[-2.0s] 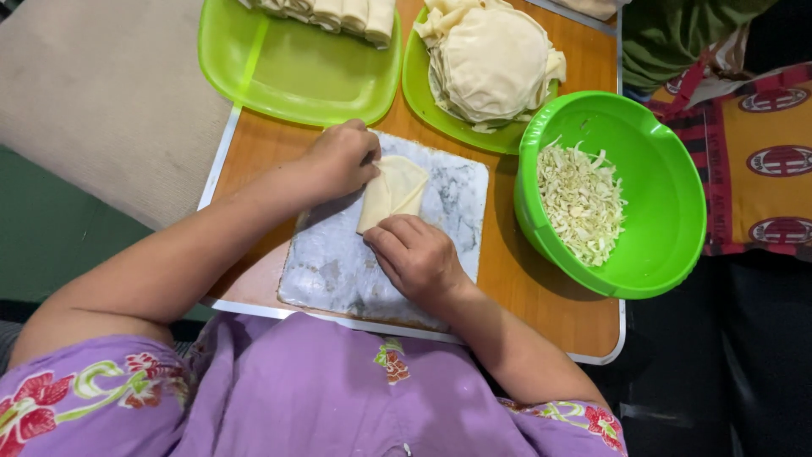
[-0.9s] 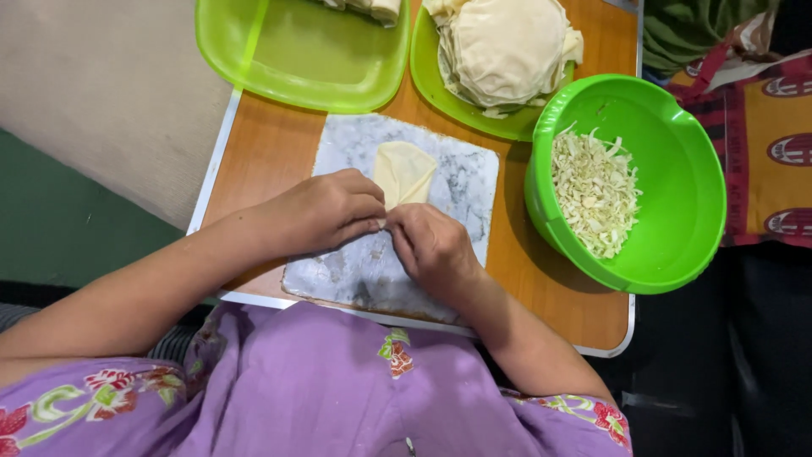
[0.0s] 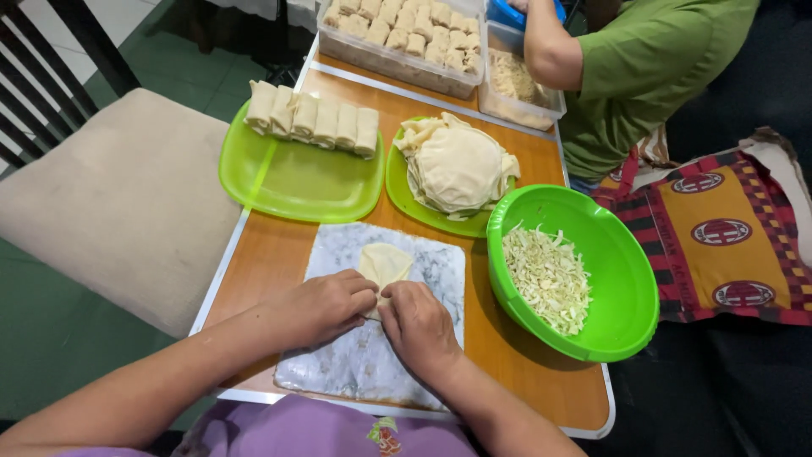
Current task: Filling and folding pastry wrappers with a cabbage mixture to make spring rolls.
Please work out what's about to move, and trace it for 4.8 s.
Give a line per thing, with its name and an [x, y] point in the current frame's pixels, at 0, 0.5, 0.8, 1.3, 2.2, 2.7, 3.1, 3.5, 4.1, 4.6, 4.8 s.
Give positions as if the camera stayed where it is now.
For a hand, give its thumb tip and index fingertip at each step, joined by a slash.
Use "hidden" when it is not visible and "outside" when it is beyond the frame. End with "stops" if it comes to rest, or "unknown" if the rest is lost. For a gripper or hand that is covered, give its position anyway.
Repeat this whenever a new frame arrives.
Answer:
left hand: [362, 323]/[367, 306] [360, 327]/[364, 302] [359, 314]/[361, 299] [368, 287]/[374, 278] [353, 271]/[370, 253] [359, 303]/[370, 276] [359, 286]/[370, 267] [355, 304]/[366, 285] [363, 269]/[364, 263] [363, 261]/[369, 245] [360, 295]/[374, 264]
right hand: [383, 308]/[388, 295] [377, 323]/[383, 296] [381, 319]/[383, 297] [389, 291]/[386, 280] [405, 271]/[402, 263] [380, 300]/[381, 277] [380, 292]/[381, 271] [382, 299]/[380, 284] [389, 278]/[392, 271] [392, 270]/[393, 251] [381, 293]/[386, 263]

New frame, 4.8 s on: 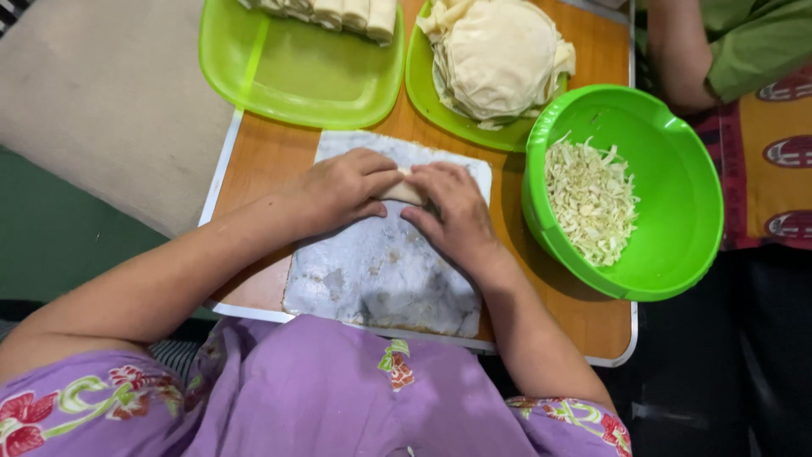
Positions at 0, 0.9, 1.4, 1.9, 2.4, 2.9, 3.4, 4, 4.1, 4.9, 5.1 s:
filled spring roll: [401, 189] [395, 187] [397, 179] [257, 39] [245, 23] [240, 25] [241, 20] [217, 14] stops
left hand: [384, 210]/[400, 175] [385, 208]/[398, 175] [388, 181]/[390, 168] [252, 30]/[250, 41] [244, 10]/[230, 25] [232, 14]/outside [246, 56]/[233, 14] [432, 79]/[438, 54] [455, 68]/[461, 49] [519, 3]/[523, 4] outside
right hand: [408, 209]/[415, 175] [404, 207]/[403, 167] [427, 191]/[429, 155] [433, 189]/[438, 157] [430, 192]/[432, 162] [429, 195]/[430, 166] [428, 195]/[428, 167] [441, 177]/[438, 160] [455, 169]/[450, 155] [478, 173]/[475, 154] [559, 149]/[563, 125]

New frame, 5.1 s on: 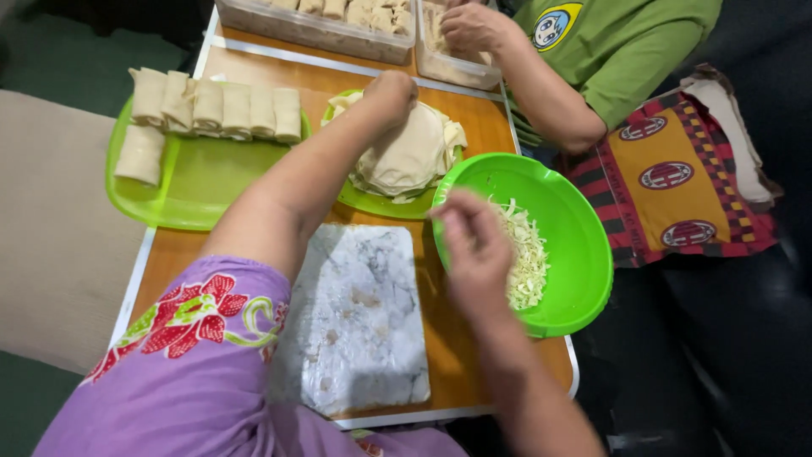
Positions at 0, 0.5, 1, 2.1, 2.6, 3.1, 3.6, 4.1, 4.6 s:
thin round pastry wrapper: [409, 146] [406, 149] [401, 144] [397, 147] [399, 146] [398, 164] [375, 243] [347, 270] [351, 271]
left hand: [413, 101]/[413, 98] [411, 99]/[412, 97] [413, 91]/[409, 88] [408, 104]/[408, 94] [382, 120]/[391, 108] [379, 144]/[390, 135] [349, 204]/[363, 199] [321, 242]/[329, 228] [312, 242]/[321, 229]
right hand: [449, 212]/[447, 194] [455, 110]/[456, 102] [425, 110]/[427, 97] [415, 115]/[410, 94] [424, 114]/[413, 107] [425, 145]/[410, 138] [407, 212]/[391, 200] [367, 236]/[366, 213] [382, 235]/[379, 215]

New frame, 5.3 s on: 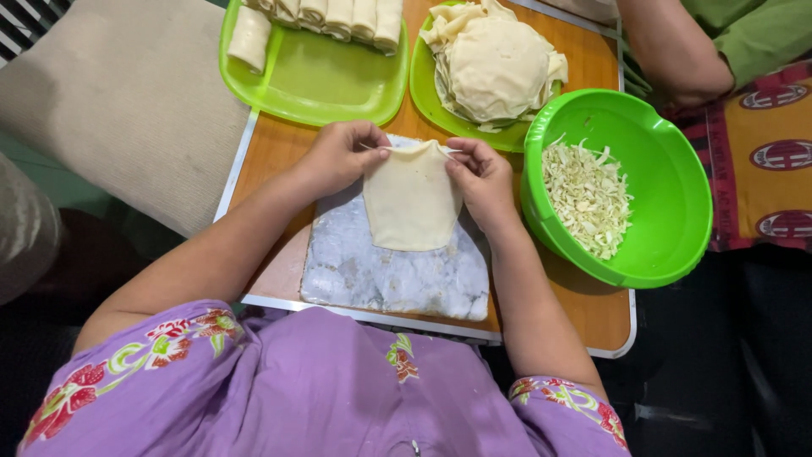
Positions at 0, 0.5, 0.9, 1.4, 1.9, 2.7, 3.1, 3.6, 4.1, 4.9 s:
thin round pastry wrapper: [412, 197] [409, 182] [405, 205] [396, 219] stops
left hand: [387, 154]/[385, 149] [376, 204]/[383, 192] [364, 193]/[368, 174] [383, 176]/[374, 166] [379, 171]/[382, 156] [382, 156]/[383, 132] [387, 161]/[389, 136] [392, 174]/[397, 139] [391, 171]/[387, 161] [384, 157]/[387, 148]
right hand: [448, 164]/[449, 143] [459, 211]/[452, 196] [462, 192]/[454, 177] [415, 183]/[424, 177] [427, 182]/[430, 166] [438, 170]/[440, 160] [408, 176]/[408, 152] [412, 178]/[418, 170] [422, 172]/[429, 164] [421, 169]/[425, 159]

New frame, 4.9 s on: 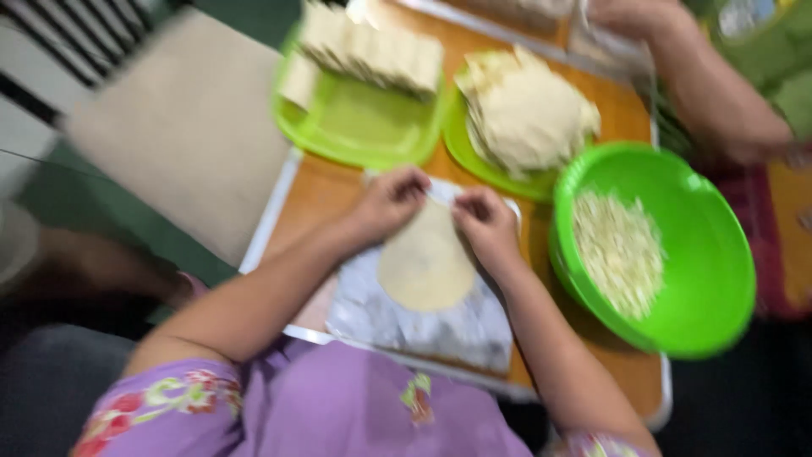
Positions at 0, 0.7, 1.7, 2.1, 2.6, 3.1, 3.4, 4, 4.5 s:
left hand: [421, 198]/[424, 190] [423, 205]/[422, 190] [400, 240]/[408, 214] [398, 236]/[409, 203] [397, 256]/[406, 215] [395, 267]/[409, 220] [385, 266]/[393, 226] [418, 220]/[407, 204] [425, 227]/[418, 219]
right hand: [455, 211]/[460, 202] [428, 213]/[430, 189] [434, 206]/[434, 185] [433, 204]/[433, 186] [435, 203]/[436, 187] [437, 201]/[436, 188] [435, 203]/[433, 191] [468, 215]/[465, 205] [471, 241]/[476, 238]

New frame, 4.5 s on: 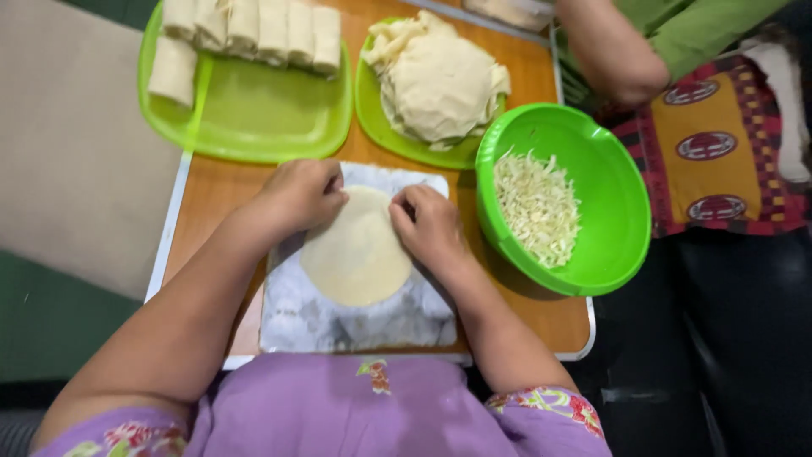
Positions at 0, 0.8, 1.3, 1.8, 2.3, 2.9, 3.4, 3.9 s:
thin round pastry wrapper: [357, 246] [361, 239] [356, 242] [361, 246] [357, 248] [358, 242] [368, 232] [368, 232]
left hand: [344, 197]/[334, 190] [353, 195]/[360, 168] [337, 199]/[347, 171] [356, 187]/[360, 166] [359, 187]/[358, 181] [360, 184]/[363, 170] [362, 157]/[372, 127] [360, 154]/[372, 121]
right hand: [394, 207]/[399, 204] [400, 207]/[399, 188] [405, 199]/[404, 188] [398, 198]/[404, 181] [392, 204]/[397, 198] [399, 194]/[401, 183] [539, 172]/[548, 153] [527, 238]/[535, 151]

